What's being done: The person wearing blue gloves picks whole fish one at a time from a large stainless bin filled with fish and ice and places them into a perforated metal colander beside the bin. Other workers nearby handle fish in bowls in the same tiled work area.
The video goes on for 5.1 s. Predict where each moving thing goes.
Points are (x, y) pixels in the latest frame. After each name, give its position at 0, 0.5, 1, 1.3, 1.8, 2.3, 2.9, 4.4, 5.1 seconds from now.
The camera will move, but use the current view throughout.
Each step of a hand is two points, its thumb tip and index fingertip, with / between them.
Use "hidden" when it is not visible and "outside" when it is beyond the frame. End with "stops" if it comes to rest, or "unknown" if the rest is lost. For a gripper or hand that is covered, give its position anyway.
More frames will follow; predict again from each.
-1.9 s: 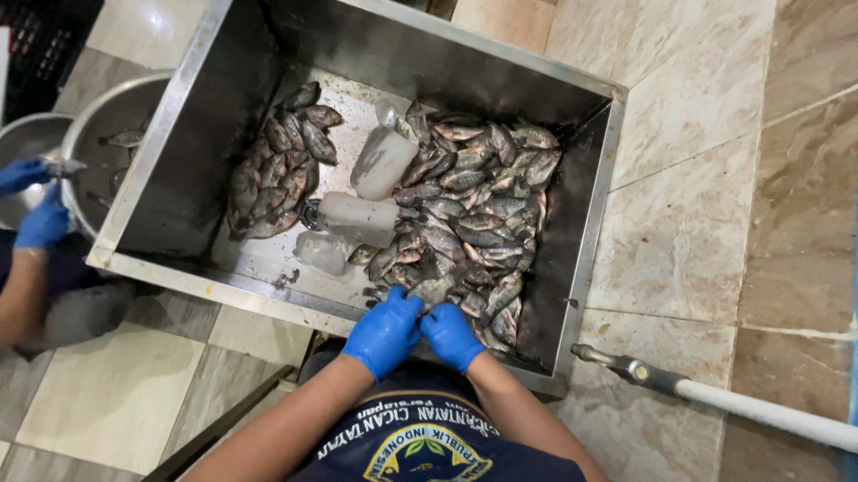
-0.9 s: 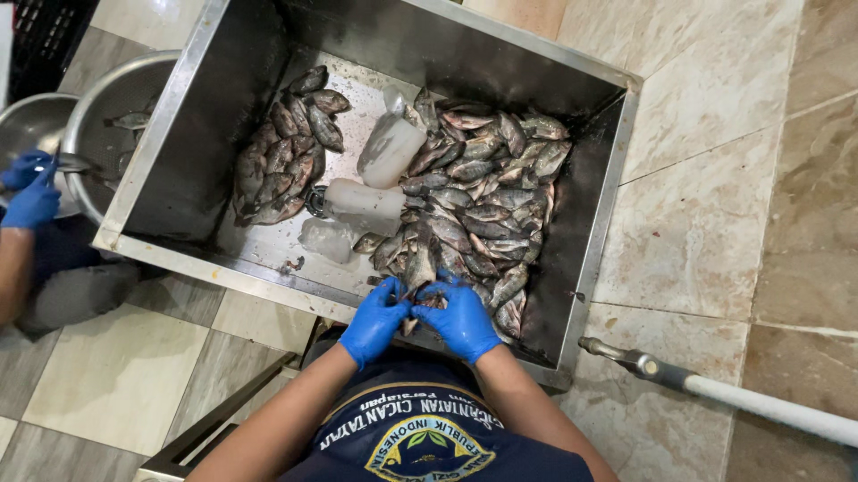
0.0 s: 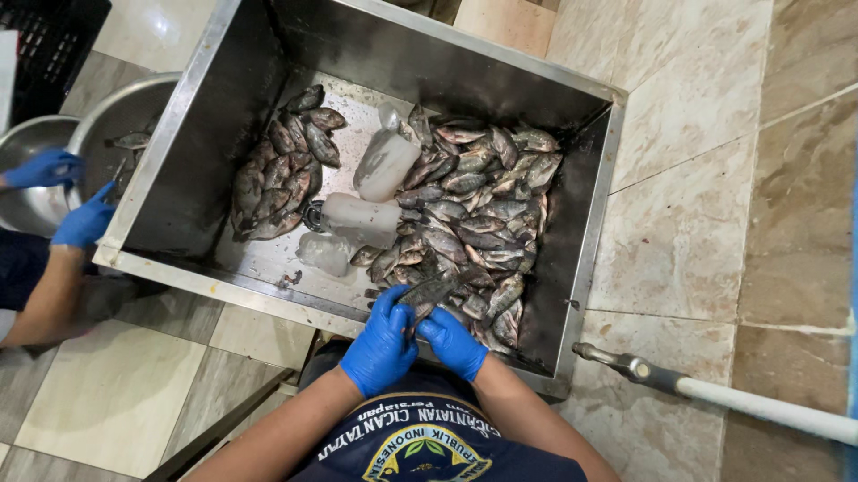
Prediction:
gray whole tilapia fish: (428, 293) (436, 288) (439, 288) (440, 292) (432, 300) (426, 306) (422, 311) (236, 197) (236, 197)
gray whole tilapia fish: hidden hidden hidden hidden hidden hidden hidden (430, 332) (392, 308)
left hand: (410, 335)/(410, 318) (415, 332)/(417, 310) (421, 332)/(422, 306) (416, 337)/(418, 312) (405, 340)/(408, 318) (406, 333)/(409, 321) (404, 334)/(410, 321) (284, 364)/(297, 358) (401, 310)/(405, 312)
right hand: (418, 327)/(405, 314) (418, 329)/(411, 317) (419, 322)/(410, 327) (417, 327)/(407, 324) (419, 333)/(422, 339) (424, 340)/(423, 346) (426, 347)/(421, 350) (422, 333)/(424, 331) (392, 327)/(396, 282)

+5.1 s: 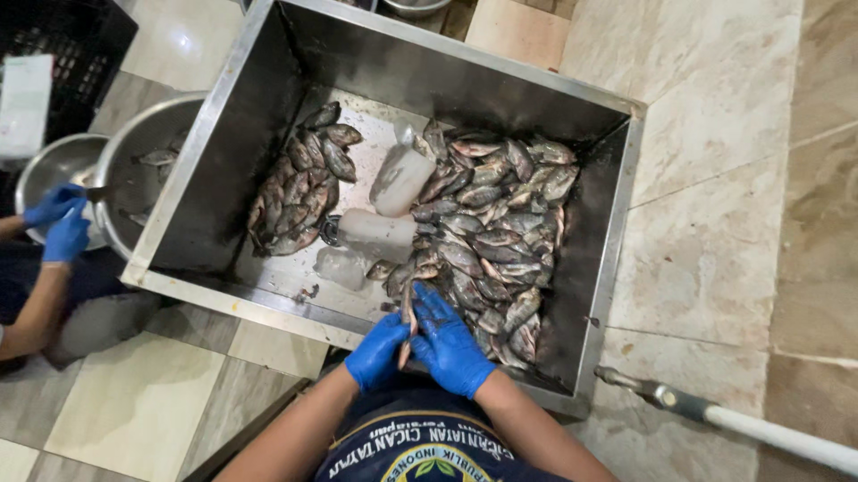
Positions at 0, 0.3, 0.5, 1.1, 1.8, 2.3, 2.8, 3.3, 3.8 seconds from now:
gray whole tilapia fish: (408, 321) (414, 310) (421, 326) (404, 309) (439, 301) (431, 302) (445, 301) stops
left hand: (416, 323)/(420, 324) (429, 330)/(430, 319) (436, 345)/(440, 340) (425, 330)/(432, 330) (436, 338)/(442, 324) (434, 338)/(427, 316) (447, 332)/(433, 312) (446, 340)/(435, 316) (439, 323)/(442, 324)
right hand: (408, 341)/(411, 296) (419, 348)/(415, 313) (416, 358)/(416, 331) (422, 341)/(423, 321) (442, 318)/(446, 308) (436, 322)/(446, 328) (448, 321)/(449, 326) (448, 326)/(449, 325) (446, 325)/(453, 297)

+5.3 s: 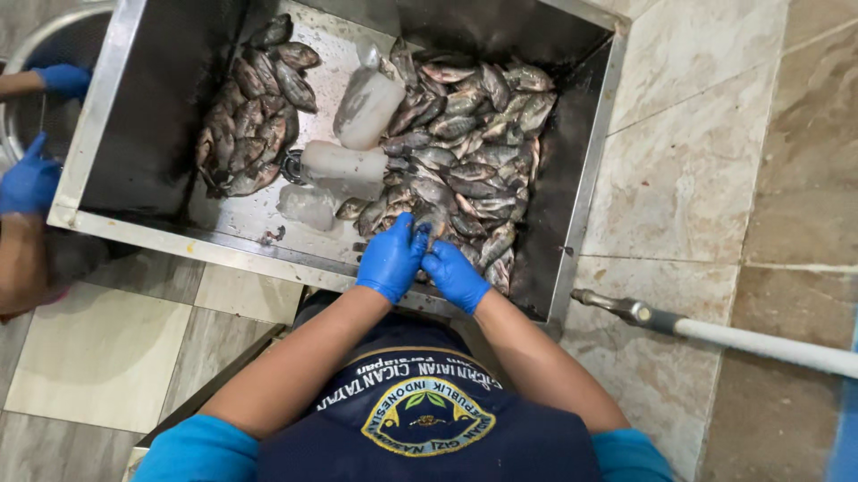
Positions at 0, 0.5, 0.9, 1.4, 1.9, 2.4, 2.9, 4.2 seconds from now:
gray whole tilapia fish: (430, 225) (434, 225) (434, 225) (421, 246) (392, 264) (395, 251) hidden hidden
left hand: (426, 230)/(413, 222) (428, 248)/(421, 239) (427, 223)/(417, 217) (423, 262)/(432, 251) (394, 258)/(400, 263) (394, 256)/(396, 260) (153, 173)/(151, 168) (291, 296)/(298, 285)
right hand: (418, 258)/(412, 262) (419, 258)/(407, 261) (425, 252)/(422, 269) (440, 269)/(426, 281) (493, 236)/(484, 241) (389, 270)/(389, 256) (457, 267)/(490, 233) (482, 220)/(474, 231)

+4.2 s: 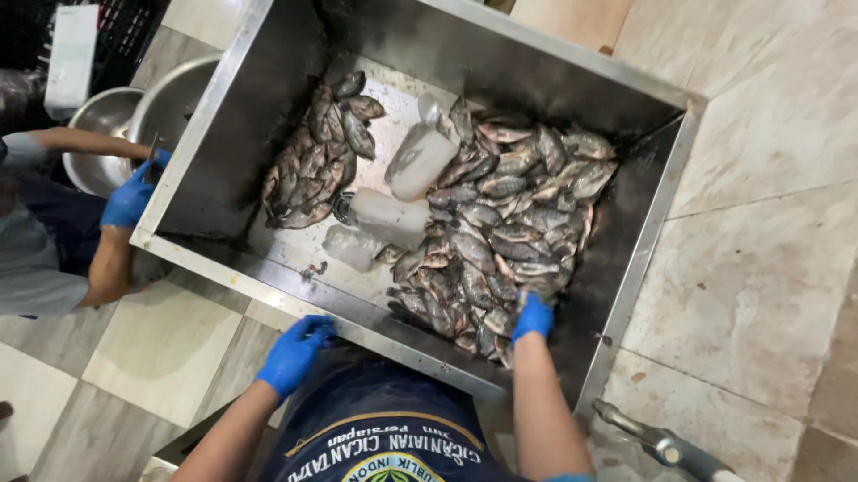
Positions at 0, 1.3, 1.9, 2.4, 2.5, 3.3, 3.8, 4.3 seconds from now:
dark gray whole tilapia fish: hidden (403, 331) (414, 316) (444, 289) (457, 283) (458, 284) (459, 285) (445, 291)
left hand: (328, 327)/(336, 316) (346, 320)/(345, 315) (366, 327)/(359, 329) (443, 286)/(463, 289) (448, 277)/(467, 273) unknown
right hand: (528, 276)/(519, 286) (388, 340)/(405, 315) (408, 324)/(405, 309) (442, 296)/(443, 268) (451, 283)/(451, 256) unknown

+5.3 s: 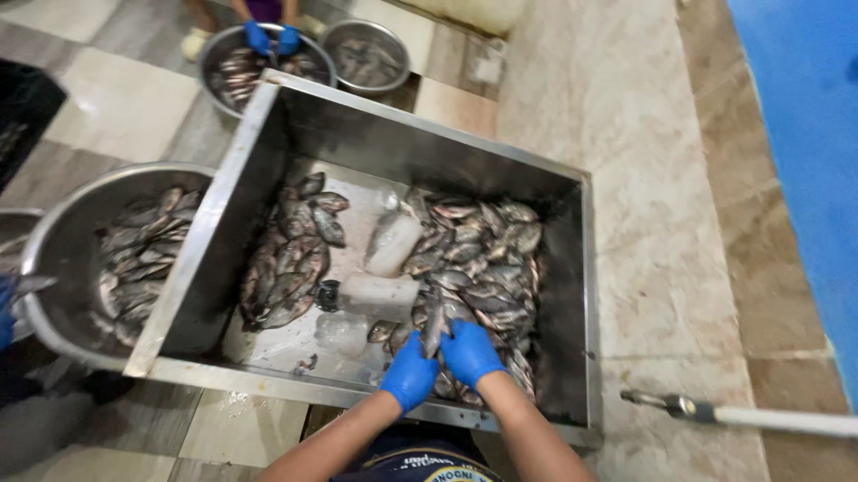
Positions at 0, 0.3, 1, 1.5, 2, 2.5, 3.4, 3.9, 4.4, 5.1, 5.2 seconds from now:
dark gray whole tilapia fish: (434, 329) (436, 327) (440, 324) (440, 340) (425, 340) (431, 333) (423, 327) (432, 334) (437, 341) (451, 348) (454, 349)
left hand: (434, 358)/(422, 332) (439, 357)/(419, 328) (442, 349)/(434, 330) (441, 370)/(425, 357) (425, 363)/(416, 352) (423, 331)/(430, 330) (421, 332)/(422, 324) (429, 341)/(416, 331) (437, 350)/(429, 337) (448, 361)/(435, 336) (446, 365)/(437, 339)
right hand: (439, 334)/(447, 331) (442, 337)/(449, 337) (442, 340)/(434, 344) (438, 354)/(441, 361) (426, 354)/(430, 354) (437, 338)/(448, 317) (425, 364)/(416, 346) (425, 373)/(418, 368) (433, 380)/(422, 372) (439, 379)/(429, 389) (438, 381)/(430, 391)

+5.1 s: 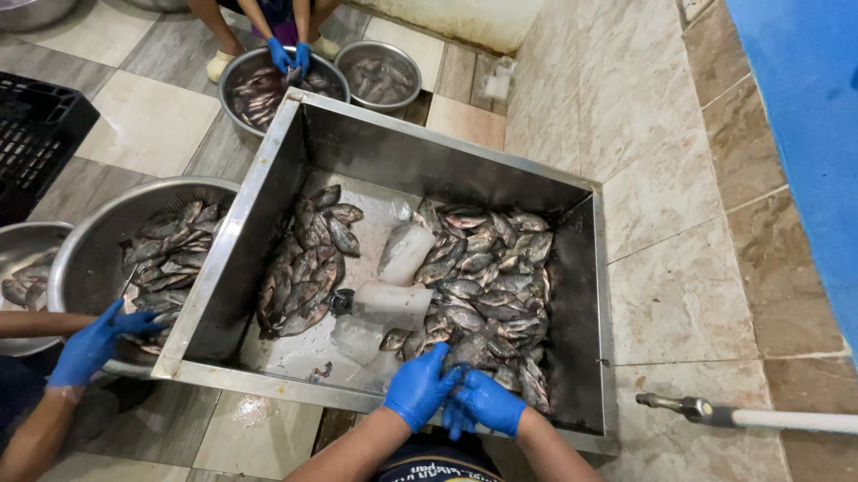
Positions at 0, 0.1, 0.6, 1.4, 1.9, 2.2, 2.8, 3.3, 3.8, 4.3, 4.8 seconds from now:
dark gray whole tilapia fish: (464, 357) (466, 359) (466, 359) (452, 375) (426, 384) (425, 365) (445, 365) (446, 374) (435, 391) (277, 303) (290, 355)
left hand: (461, 370)/(447, 345) (459, 374)/(450, 348) (458, 361)/(448, 352) (448, 398)/(450, 364) (427, 375)/(437, 381) (429, 380)/(435, 365) (439, 386)/(441, 366) (444, 377)/(449, 362) (425, 386)/(431, 399) (278, 389)/(259, 371) (278, 410)/(270, 408)
right hand: (451, 389)/(442, 399) (451, 391)/(443, 401) (459, 377)/(450, 396) (469, 384)/(475, 409) (489, 388)/(490, 358) (447, 397)/(451, 380) (447, 396)/(448, 396) (459, 372)/(455, 381) (478, 359)/(469, 369) (481, 395)/(489, 392) (467, 413)/(483, 399)

